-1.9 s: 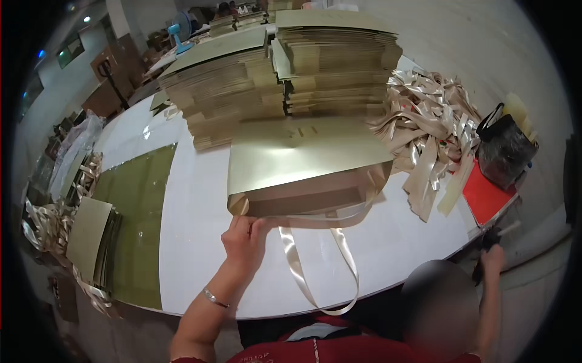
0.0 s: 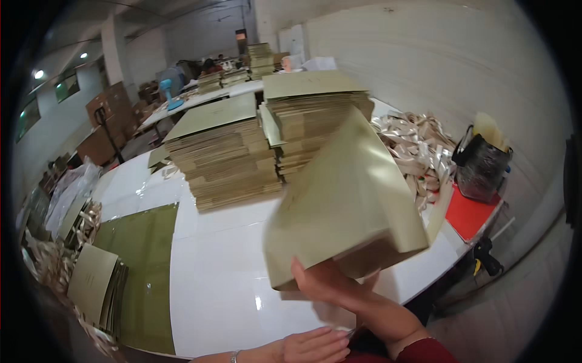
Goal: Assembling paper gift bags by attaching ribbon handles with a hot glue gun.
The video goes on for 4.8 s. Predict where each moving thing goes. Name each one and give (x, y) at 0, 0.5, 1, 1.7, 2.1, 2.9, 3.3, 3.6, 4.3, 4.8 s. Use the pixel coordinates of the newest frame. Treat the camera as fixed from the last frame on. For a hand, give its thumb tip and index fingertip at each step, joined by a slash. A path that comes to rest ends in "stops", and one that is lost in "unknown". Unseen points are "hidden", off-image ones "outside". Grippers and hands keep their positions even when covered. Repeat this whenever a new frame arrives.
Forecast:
gold paper gift bag: (341, 204) (270, 272) (293, 274) (283, 233) (294, 240) (290, 245) (290, 245) (290, 245) (293, 224) (302, 222)
champagne satin ribbon: hidden hidden hidden hidden (401, 205) (357, 319) (343, 293) (304, 325) (331, 326) (324, 332)
left hand: (331, 344)/(337, 334) (256, 319)/(266, 307) (241, 334)/(238, 314) (263, 304)/(267, 297) (271, 260)/(270, 230) (357, 302)/(365, 301) (255, 329)/(257, 331) (177, 306)/(181, 310) (325, 239)/(319, 245) (325, 239)/(322, 240)
right hand: (293, 258)/(296, 257) (331, 307)/(323, 301) (364, 301)/(355, 280) (328, 274)/(322, 270) (394, 203)/(392, 197) (368, 286)/(358, 277) (433, 232)/(428, 230) (387, 270)/(385, 269) (350, 267)/(348, 272) (333, 249)/(334, 254)

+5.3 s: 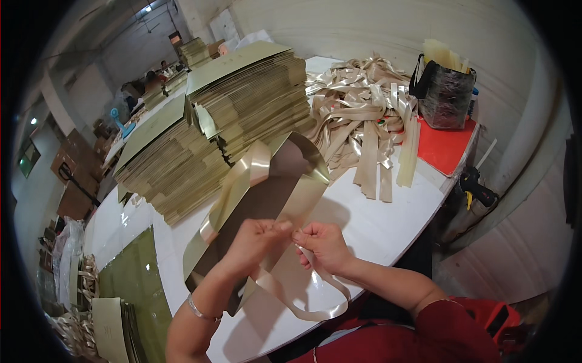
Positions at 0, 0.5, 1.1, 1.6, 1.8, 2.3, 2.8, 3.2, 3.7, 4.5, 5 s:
gold paper gift bag: (253, 213) (246, 225) (238, 233) (235, 232) (240, 225) (244, 226) (253, 223) (261, 222) (263, 213) (255, 228) (260, 213)
champagne satin ribbon: (314, 316) (310, 318) (327, 324) (336, 331) (329, 336) (322, 338) (319, 337) (322, 338) (333, 335) (341, 325) (345, 324)
left hand: (286, 223)/(285, 233) (284, 244)/(271, 234) (283, 303)/(256, 277) (273, 301)/(277, 299) (254, 286)/(259, 286) (249, 275)/(259, 279) (254, 276)/(263, 283) (254, 282)/(252, 280) (264, 289)/(262, 281) (272, 286)/(272, 280) (264, 278)/(261, 274)
right hand: (294, 234)/(297, 242) (303, 251)/(309, 235) (285, 299)/(291, 302) (263, 282)/(248, 273) (241, 269)/(246, 260) (238, 259)/(244, 256) (256, 271)/(257, 268) (271, 270)/(267, 272) (328, 237)/(309, 231) (236, 179)/(242, 177) (293, 288)/(290, 285)

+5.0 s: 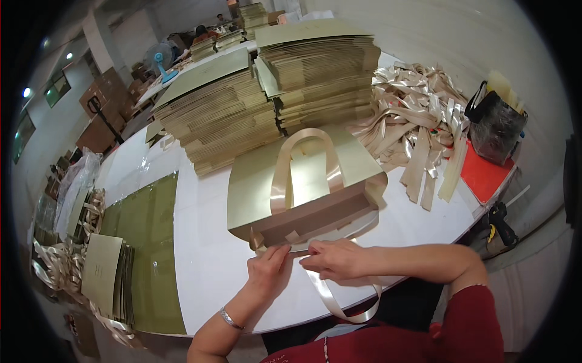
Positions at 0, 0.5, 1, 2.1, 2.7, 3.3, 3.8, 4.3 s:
champagne satin ribbon: (356, 319) (331, 322) (344, 323) stops
black and yellow hot glue gun: (500, 223) (500, 223) (500, 223) (408, 246) (395, 246) (359, 262) (353, 248) (344, 239)
left hand: (289, 253)/(288, 249) (291, 251)/(292, 246) (329, 247)/(328, 239) (335, 221)/(335, 213) (330, 249)/(327, 235) (293, 266)/(293, 264) (293, 268)/(291, 268) (296, 268)/(294, 269)
right hand: (317, 271)/(314, 267) (310, 281)/(311, 276) (364, 241)/(362, 237) (402, 281)/(394, 265) (388, 280)/(387, 268) (361, 299)/(355, 286) (362, 286)/(350, 271) (349, 271)/(346, 263)

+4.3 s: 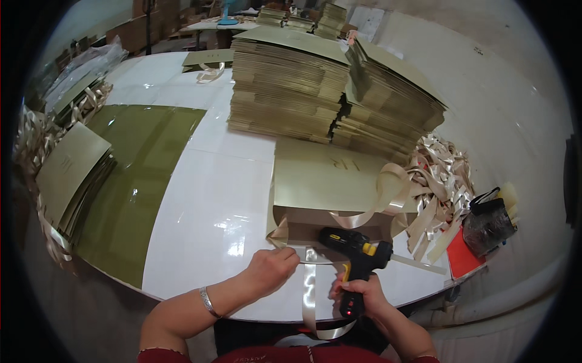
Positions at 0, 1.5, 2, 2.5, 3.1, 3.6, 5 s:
gold paper gift bag: (338, 192) (352, 192) (334, 189) (331, 183) (315, 182) (346, 180) (68, 159)
champagne satin ribbon: (327, 334) (323, 330) (305, 333) (325, 302) (324, 313) (345, 323) hidden
black and yellow hot glue gun: (358, 256) (460, 299) stops
left hand: (292, 264)/(291, 265) (325, 235)/(331, 219) (303, 245)/(302, 216) (283, 247)/(275, 229) (314, 255)/(300, 239) (285, 258)/(293, 258) (72, 197)/(60, 187)
right hand: (346, 286)/(342, 278) (334, 259)/(335, 248) (372, 253)/(361, 249) (342, 254)/(334, 251) (323, 251)/(324, 238) (391, 260)/(365, 267) (322, 61)/(329, 51)

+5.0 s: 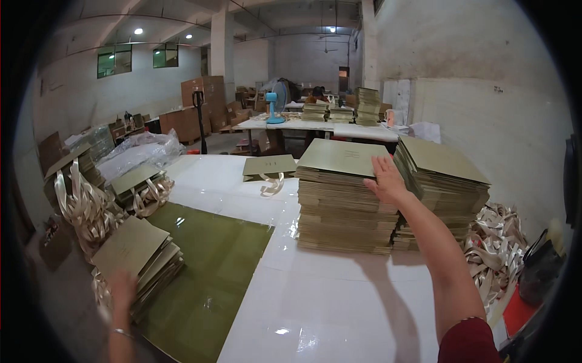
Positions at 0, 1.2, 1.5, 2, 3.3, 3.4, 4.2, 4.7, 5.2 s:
gold paper gift bag: (129, 248) (132, 261) stops
gold paper gift bag: (344, 157) (385, 299) (386, 299) (395, 295) (374, 310) (381, 295) (411, 316) (379, 303) (385, 303)
champagne satin ribbon: hidden hidden hidden hidden hidden hidden hidden (476, 296) (479, 316)
left hand: (132, 281)/(118, 268) (342, 347)/(341, 323) (342, 346)/(342, 323) (359, 354)/(370, 344) (354, 311)/(347, 310) (346, 303)/(343, 308) (334, 360)/outside (365, 359)/(377, 343) outside/(405, 349)
right hand: (370, 179)/(374, 168) (391, 333)/(391, 317) (392, 334)/(394, 324) (400, 303)/(405, 302) outside/(365, 357) (433, 294)/(426, 292) (463, 335)/(470, 335) (462, 321)/(461, 317) (475, 314)/(473, 310)

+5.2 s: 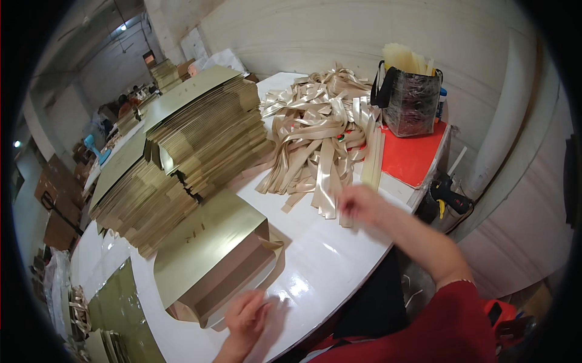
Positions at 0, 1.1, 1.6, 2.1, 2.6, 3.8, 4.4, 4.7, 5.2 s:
gold paper gift bag: (216, 256) (216, 256) (224, 254) (225, 250) (228, 255) (210, 255) (208, 253) (213, 252) (225, 247)
champagne satin ribbon: (346, 200) (301, 348) (309, 335) (311, 335) (305, 346) (296, 361) (302, 358) stops
left hand: (268, 307)/(260, 291) (206, 330)/(212, 336) (252, 254)/(255, 255) (258, 256)/(261, 260) (257, 270)/(258, 274) (228, 317)/(232, 318) (217, 299)/(225, 301) (216, 297)/(225, 302) (219, 307)/(214, 302)
right hand: (338, 201)/(332, 197) (293, 264)/(294, 272) (274, 261)/(275, 265) (270, 259)/(272, 269) (267, 278)/(270, 286) (221, 299)/(212, 293) (203, 287)/(212, 279) (212, 291)/(215, 277) (233, 304)/(227, 289)

